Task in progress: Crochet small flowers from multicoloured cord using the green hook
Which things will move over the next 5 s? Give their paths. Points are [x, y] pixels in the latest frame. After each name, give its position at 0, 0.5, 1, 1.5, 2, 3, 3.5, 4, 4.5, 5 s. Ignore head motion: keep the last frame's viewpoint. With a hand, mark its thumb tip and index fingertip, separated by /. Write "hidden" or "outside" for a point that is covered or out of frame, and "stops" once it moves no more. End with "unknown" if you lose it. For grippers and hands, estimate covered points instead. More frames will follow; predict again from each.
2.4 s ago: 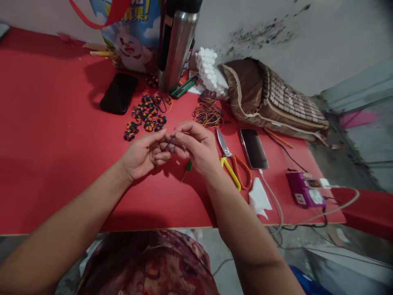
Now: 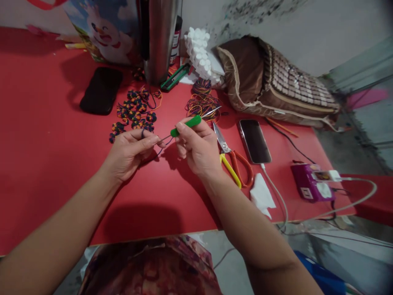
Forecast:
green crochet hook: [186, 126] [177, 127] [190, 146] [180, 176] [172, 147] [200, 142] [191, 148] [189, 149] [184, 150] [187, 150]
multicoloured working cord: [154, 143] [146, 137] [142, 135] [151, 144] [140, 131] [148, 135] stops
left hand: [162, 138]/[156, 143] [157, 131]/[154, 138] [150, 122]/[151, 133] [163, 139]/[156, 140] [150, 122]/[144, 130] [151, 125]/[158, 130] [156, 128]/[160, 132] [156, 124]/[158, 127] stops
right hand: [174, 120]/[179, 127] [184, 115]/[177, 120] [191, 110]/[184, 133] [155, 144]/[162, 165] [159, 135]/[151, 135] [217, 109]/[171, 133] [183, 122]/[171, 141] [163, 137]/[165, 140] [157, 141]/[161, 139] [163, 138]/[167, 142]

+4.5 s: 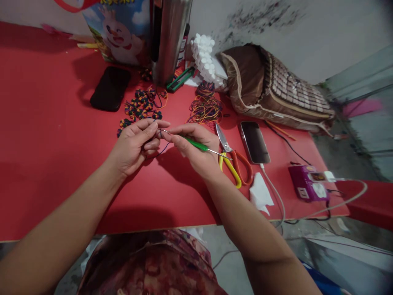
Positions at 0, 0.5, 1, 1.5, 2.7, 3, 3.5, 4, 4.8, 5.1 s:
green crochet hook: [193, 142] [197, 141] [194, 144] [192, 145] [189, 140] [189, 139] [192, 138] [196, 140] [177, 150] [178, 147]
multicoloured working cord: [160, 132] [158, 132] [159, 133] [157, 131] [154, 127] [156, 128] [154, 128] [157, 129] [155, 125] [153, 124]
left hand: [166, 123]/[167, 126] [165, 121]/[167, 124] [166, 122]/[167, 125] [162, 120]/[165, 122] [161, 127]/[162, 117] [162, 129]/[163, 117] [162, 129]/[163, 117] [165, 131]/[166, 119] [161, 126]/[159, 112] [154, 129]/[157, 106]
right hand: [167, 135]/[169, 134] [173, 131]/[175, 137] [170, 135]/[171, 136] [170, 136]/[168, 136] [169, 136]/[170, 128] [169, 134]/[170, 127] [174, 133]/[173, 127] [175, 132]/[174, 130] [161, 141]/[153, 131] [162, 142]/[157, 125]

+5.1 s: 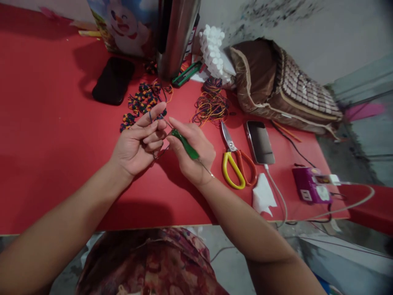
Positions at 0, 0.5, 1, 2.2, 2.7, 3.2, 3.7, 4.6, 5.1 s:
green crochet hook: [185, 144] [206, 140] [217, 138] [206, 135] [212, 142] [204, 135] [198, 142] [197, 142] [192, 141]
multicoloured working cord: [158, 120] [163, 126] [170, 144] [166, 131] [167, 127] [163, 122] stops
left hand: [159, 125]/[163, 100] [166, 134]/[175, 118] [166, 148]/[180, 142] [169, 133]/[179, 123] [172, 129]/[178, 117] [168, 121]/[175, 112] [170, 122]/[170, 106] stops
right hand: [168, 139]/[164, 121] [183, 132]/[179, 130] [197, 133]/[193, 140] [191, 128]/[183, 131] [186, 131]/[181, 135] [191, 125]/[180, 125] [179, 137]/[171, 135] [184, 131]/[177, 129] [176, 135]/[171, 130]

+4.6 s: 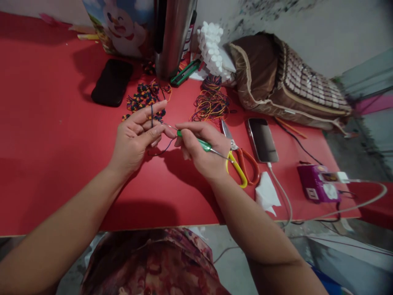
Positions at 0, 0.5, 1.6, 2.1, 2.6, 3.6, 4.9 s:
green crochet hook: [195, 141] [190, 141] [182, 144] [190, 141] [200, 135] [195, 131] [191, 129]
left hand: [168, 125]/[167, 106] [168, 124]/[167, 105] [159, 126]/[164, 101] [159, 122]/[163, 109] [158, 125]/[170, 107] [166, 130]/[173, 113] [167, 124]/[171, 112]
right hand: [180, 130]/[174, 129] [174, 135]/[168, 130] [165, 143]/[163, 129] [173, 138]/[169, 131] [189, 132]/[180, 127] [193, 115]/[181, 123] [188, 112]/[179, 119]

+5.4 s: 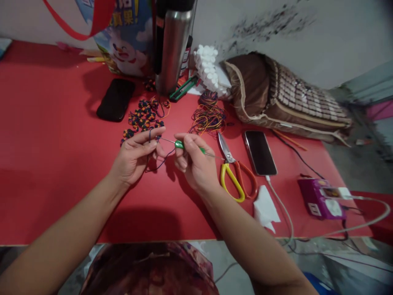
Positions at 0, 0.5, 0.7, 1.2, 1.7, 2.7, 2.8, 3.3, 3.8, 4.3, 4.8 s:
green crochet hook: [190, 147] [190, 144] [189, 146] [188, 148] [179, 153] [183, 158] [183, 158] [184, 157] [187, 156] [189, 155] [192, 154]
left hand: [161, 140]/[165, 129] [163, 141]/[166, 126] [161, 142]/[166, 128] [163, 143]/[167, 123] [163, 140]/[165, 118] [156, 144]/[163, 118] [156, 144]/[163, 119] [156, 145]/[165, 121] [152, 139]/[166, 120] [148, 143]/[164, 124] [149, 145]/[166, 125]
right hand: [183, 134]/[175, 136] [183, 131]/[175, 136] [181, 131]/[175, 137] [178, 135]/[174, 138] [170, 145]/[163, 140] [173, 154]/[168, 142] [173, 153]/[168, 143] [176, 149]/[170, 143] [175, 150]/[169, 144] [178, 148]/[171, 146] [184, 145]/[175, 145]

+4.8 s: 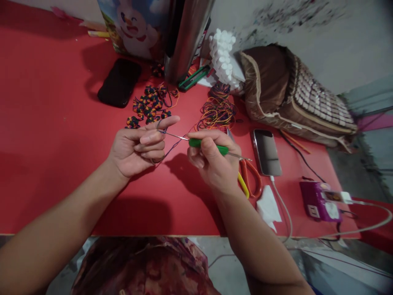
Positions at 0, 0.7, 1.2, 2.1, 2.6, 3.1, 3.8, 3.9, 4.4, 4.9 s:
green crochet hook: [209, 147] [209, 144] [209, 147] [199, 152] [202, 153] [202, 153] [197, 141] [196, 141] [186, 152] [200, 152]
multicoloured working cord: [163, 131] [176, 141] [175, 141] [173, 142] [175, 139] [176, 138] [167, 135] [167, 135] [168, 134] [176, 139]
left hand: [157, 135]/[176, 115] [179, 146]/[190, 126] [177, 145]/[191, 128] [176, 147]/[189, 132] [177, 141]/[184, 132] [181, 136]/[178, 139] [176, 125]/[174, 125] [175, 125]/[173, 124] [177, 122]/[173, 129] [182, 141]/[186, 128]
right hand: [202, 137]/[189, 137] [192, 136]/[191, 139] [189, 137]/[186, 136] [179, 147]/[173, 143] [182, 145]/[174, 141] [181, 145]/[177, 140] [161, 148]/[157, 152] [160, 150]/[157, 154] [158, 158]/[168, 150] [184, 146]/[181, 138]

